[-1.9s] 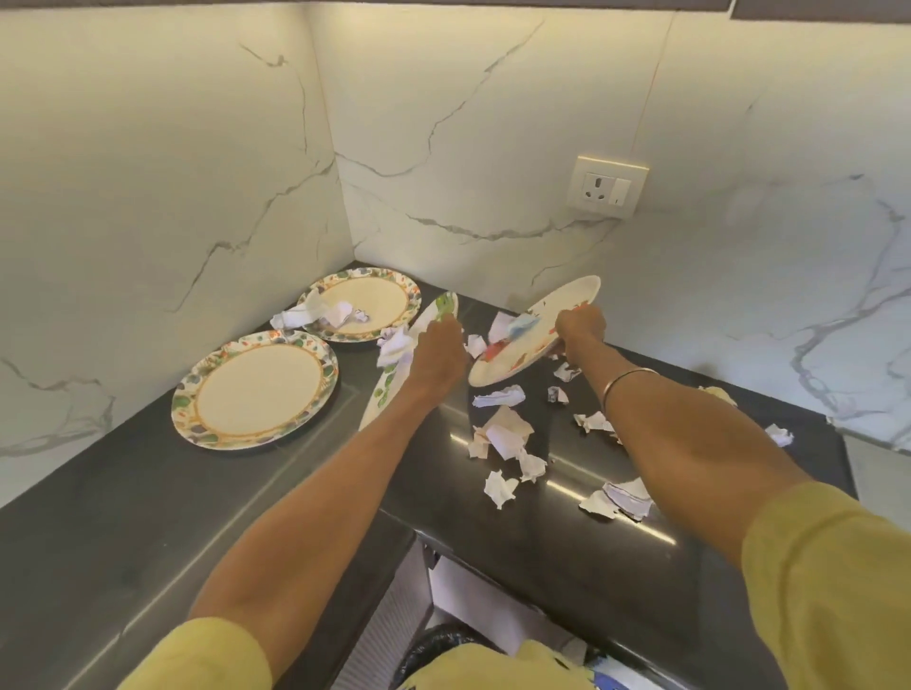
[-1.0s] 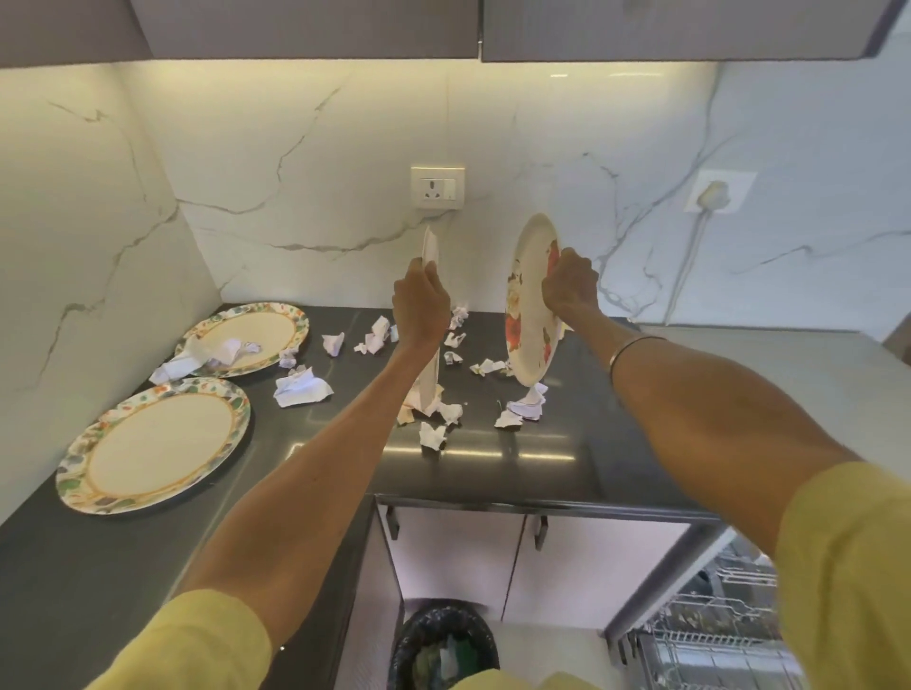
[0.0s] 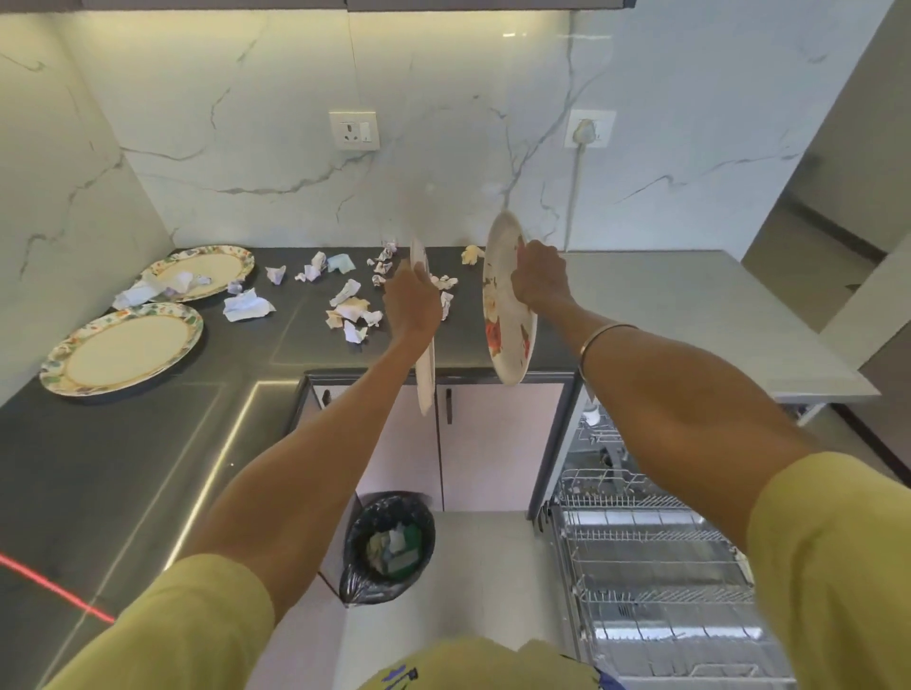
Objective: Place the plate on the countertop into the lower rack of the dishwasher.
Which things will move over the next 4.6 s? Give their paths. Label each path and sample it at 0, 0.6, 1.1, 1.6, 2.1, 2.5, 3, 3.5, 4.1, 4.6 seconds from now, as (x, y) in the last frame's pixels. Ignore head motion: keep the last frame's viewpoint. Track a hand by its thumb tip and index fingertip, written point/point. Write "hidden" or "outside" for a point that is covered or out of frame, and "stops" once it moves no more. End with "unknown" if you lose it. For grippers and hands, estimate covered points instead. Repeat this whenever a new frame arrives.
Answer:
white plate with green leaves: (423, 330) (470, 433) (562, 507) (679, 584) (732, 594) (750, 582) (754, 586) (736, 589) (703, 598) (708, 595)
white plate with red flowers: (508, 299) (562, 424) (657, 518) (804, 606) (864, 629) (863, 610) (849, 602) (810, 597) (759, 613) (749, 607)
left hand: (412, 264)/(418, 276) (459, 388)/(467, 399) (591, 467)/(590, 476) (764, 545)/(737, 549) (838, 552)/(812, 561) (854, 549)/(825, 546) (858, 552)/(830, 544) (844, 564)/(818, 555) (797, 578)/(781, 577) (811, 580)/(792, 574)
right hand: (523, 268)/(526, 263) (580, 406)/(588, 397) (717, 517)/(712, 508) outside outside outside outside (910, 561)/(903, 555) (813, 575)/(815, 564) (806, 573)/(813, 568)

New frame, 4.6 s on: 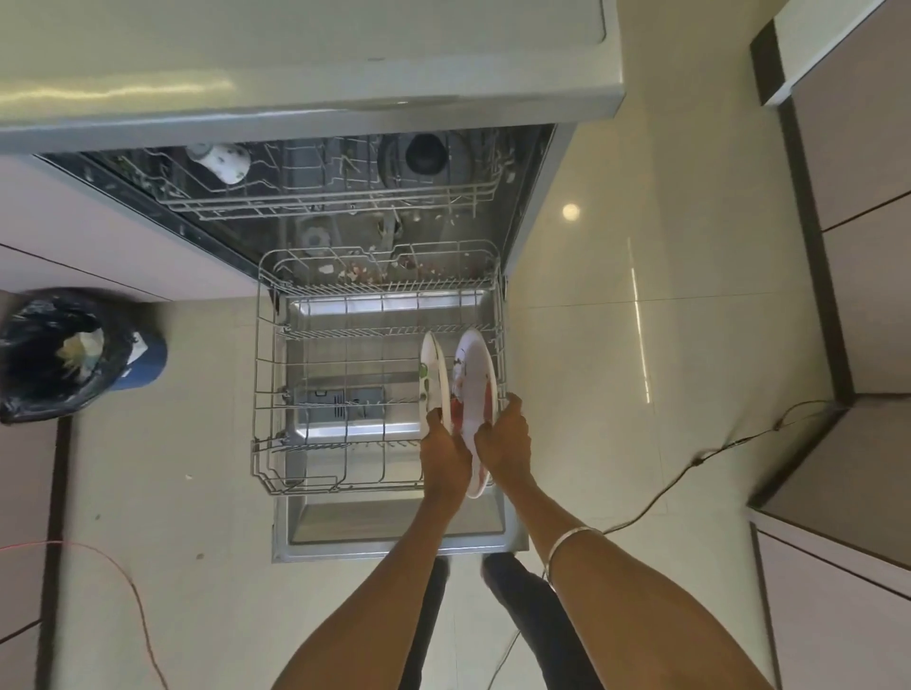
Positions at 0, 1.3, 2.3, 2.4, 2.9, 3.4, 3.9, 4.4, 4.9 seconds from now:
white plate with green leaves: (434, 394) (437, 419) (437, 419) (437, 419) (437, 419) (437, 419) hidden hidden hidden
left hand: (465, 422)/(452, 411) (255, 534)/(265, 522) outside outside outside outside outside outside outside
right hand: (471, 410)/(500, 395) (380, 525)/(391, 490) outside outside outside outside outside outside outside

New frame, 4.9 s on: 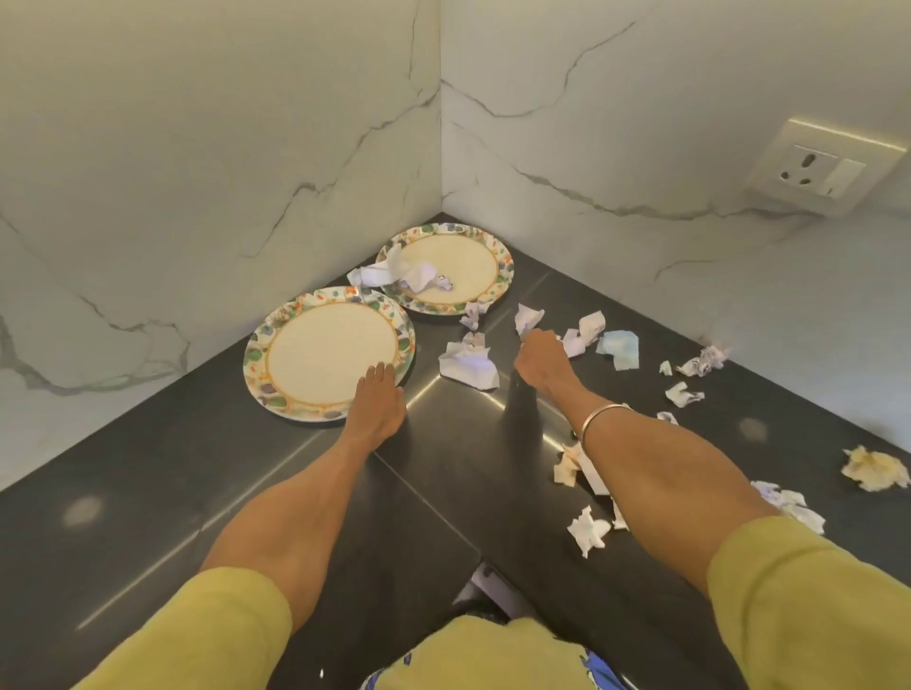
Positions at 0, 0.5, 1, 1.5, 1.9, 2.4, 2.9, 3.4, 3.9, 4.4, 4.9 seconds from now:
plate with colorful patterned rim: (329, 353) (329, 353) (336, 357) (335, 357) (325, 348) (347, 335) (418, 281) (445, 425) (508, 608) outside outside
plate with colorful patterned rim: (446, 267) (446, 267) (449, 269) (462, 273) (484, 261) (528, 236) (582, 282) (638, 410) (699, 578) outside outside
left hand: (397, 388)/(384, 366) (403, 376)/(388, 366) (407, 396)/(392, 378) (403, 387)/(392, 360) (385, 367)/(384, 334) (395, 329)/(390, 305) (425, 290)/(419, 317) (461, 395)/(462, 414) (549, 579)/(524, 583) outside outside
right hand: (531, 354)/(527, 350) (488, 300)/(509, 306) (478, 299)/(490, 311) (497, 284)/(506, 291) (534, 254)/(536, 260) (573, 205)/(574, 217) (647, 255)/(652, 257) (732, 394)/(727, 384) (851, 616)/(822, 577) outside outside

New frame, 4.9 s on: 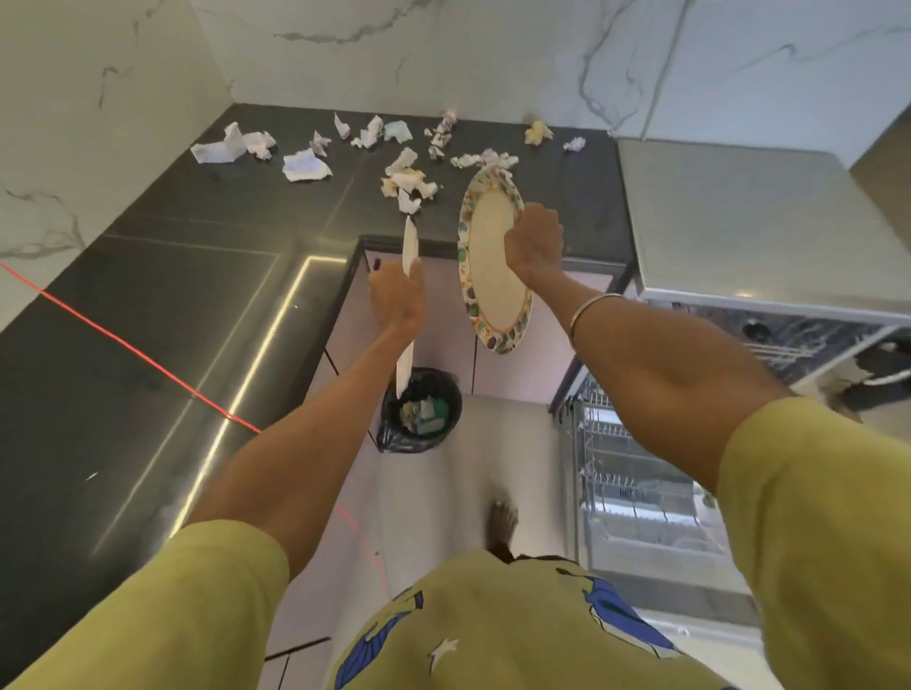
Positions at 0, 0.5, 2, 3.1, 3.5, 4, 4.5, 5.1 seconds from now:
plate with colorful patterned rim: (407, 306) (467, 394) (728, 523) (738, 471) (729, 460) (719, 462) (705, 463) (714, 461)
plate with colorful patterned rim: (495, 259) (563, 385) (868, 568) (840, 479) (795, 465) (773, 465) (757, 470) (747, 468)
left hand: (415, 255)/(409, 275) (483, 351)/(470, 364) (786, 485)/(751, 489) (774, 444)/(752, 457) (758, 445)/(747, 455) (746, 465)/(738, 473) (730, 466)/(722, 476) (747, 487)/(730, 471)
right hand: (529, 225)/(522, 226) (601, 357)/(592, 357) outside (882, 470)/(875, 463) (826, 460)/(824, 449) (785, 453)/(789, 450) (777, 468)/(778, 462) (760, 484)/(770, 477)

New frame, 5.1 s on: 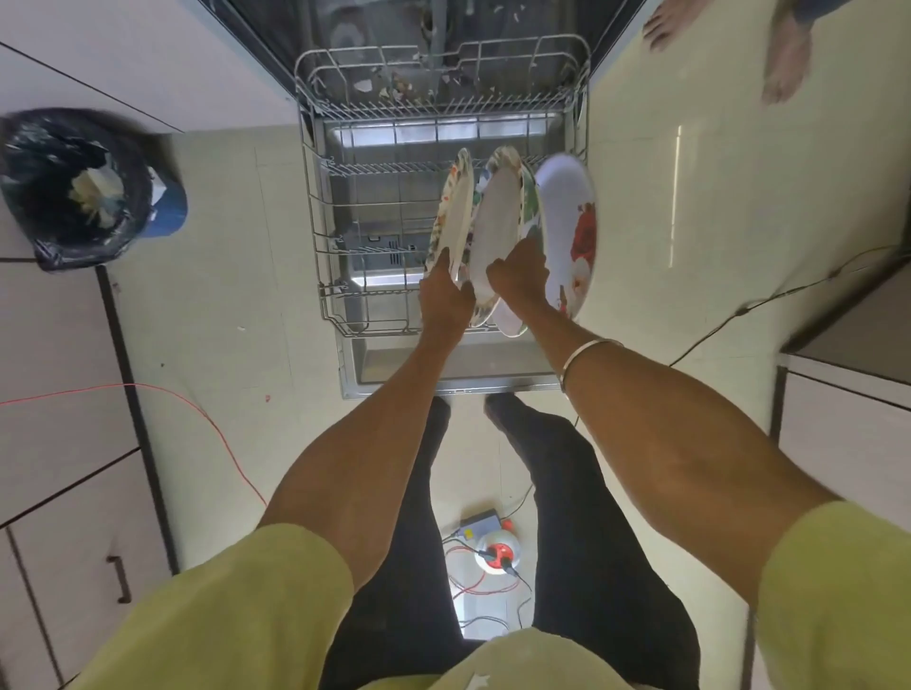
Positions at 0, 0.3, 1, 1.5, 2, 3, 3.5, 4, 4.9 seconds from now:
plate with colorful patterned rim: (451, 228) (455, 220) (444, 251) stops
plate with colorful patterned rim: (497, 232) (495, 237) (481, 274) stops
lower wire dishwasher rack: (444, 188) (444, 188) (444, 188) (444, 188) (444, 188) (444, 188) (437, 158) (433, 141) (425, 104)
left hand: (467, 278)/(453, 251) (462, 302)/(443, 266) (427, 377)/(429, 354) (405, 394)/(400, 368) (433, 343)/(423, 320) (431, 261)/(415, 242) (427, 209)/(412, 183) (426, 185)/(408, 141) (434, 105)/(403, 43)
right hand: (491, 267)/(521, 246) (491, 287)/(517, 270) (511, 373)/(521, 338) (486, 420)/(491, 388) (469, 356)/(483, 325) (470, 265)/(485, 245) (474, 222)/(481, 184) (458, 190)/(479, 144) (470, 101)/(476, 40)

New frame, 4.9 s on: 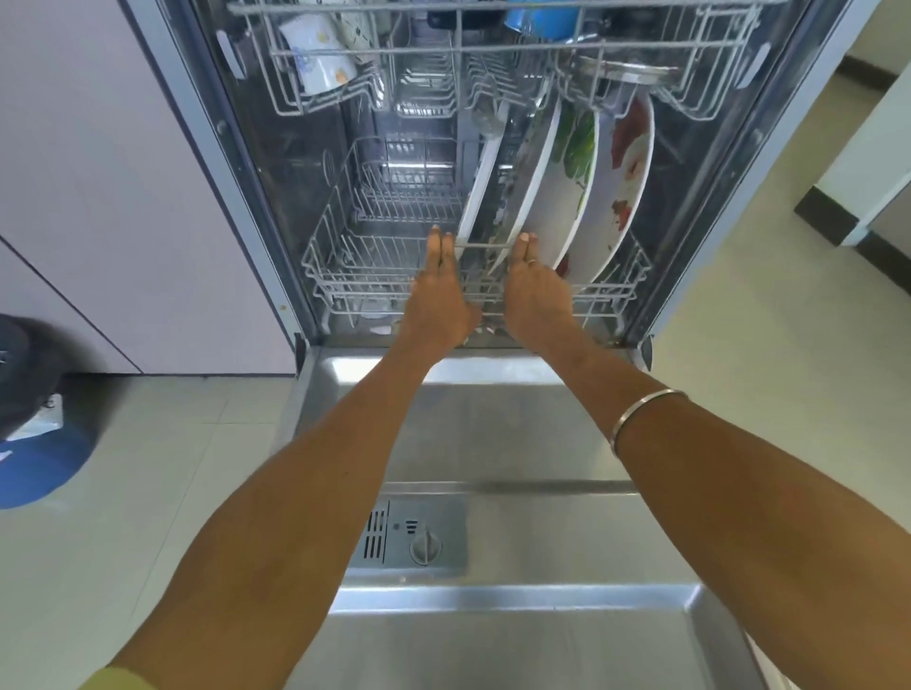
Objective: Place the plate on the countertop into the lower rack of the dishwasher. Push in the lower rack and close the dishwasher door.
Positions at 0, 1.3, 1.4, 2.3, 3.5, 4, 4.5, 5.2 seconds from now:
lower wire dishwasher rack: (473, 242) (475, 275) stops
steel dishwasher door: (491, 526) (491, 526) (491, 526) (491, 526) (479, 616) (484, 618) (493, 551) (524, 422)
left hand: (472, 311)/(442, 237) (460, 366)/(433, 327) (464, 382)/(439, 344) outside outside outside outside unknown
right hand: (521, 303)/(532, 232) (553, 359)/(561, 315) (554, 383)/(563, 340) outside outside outside outside unknown

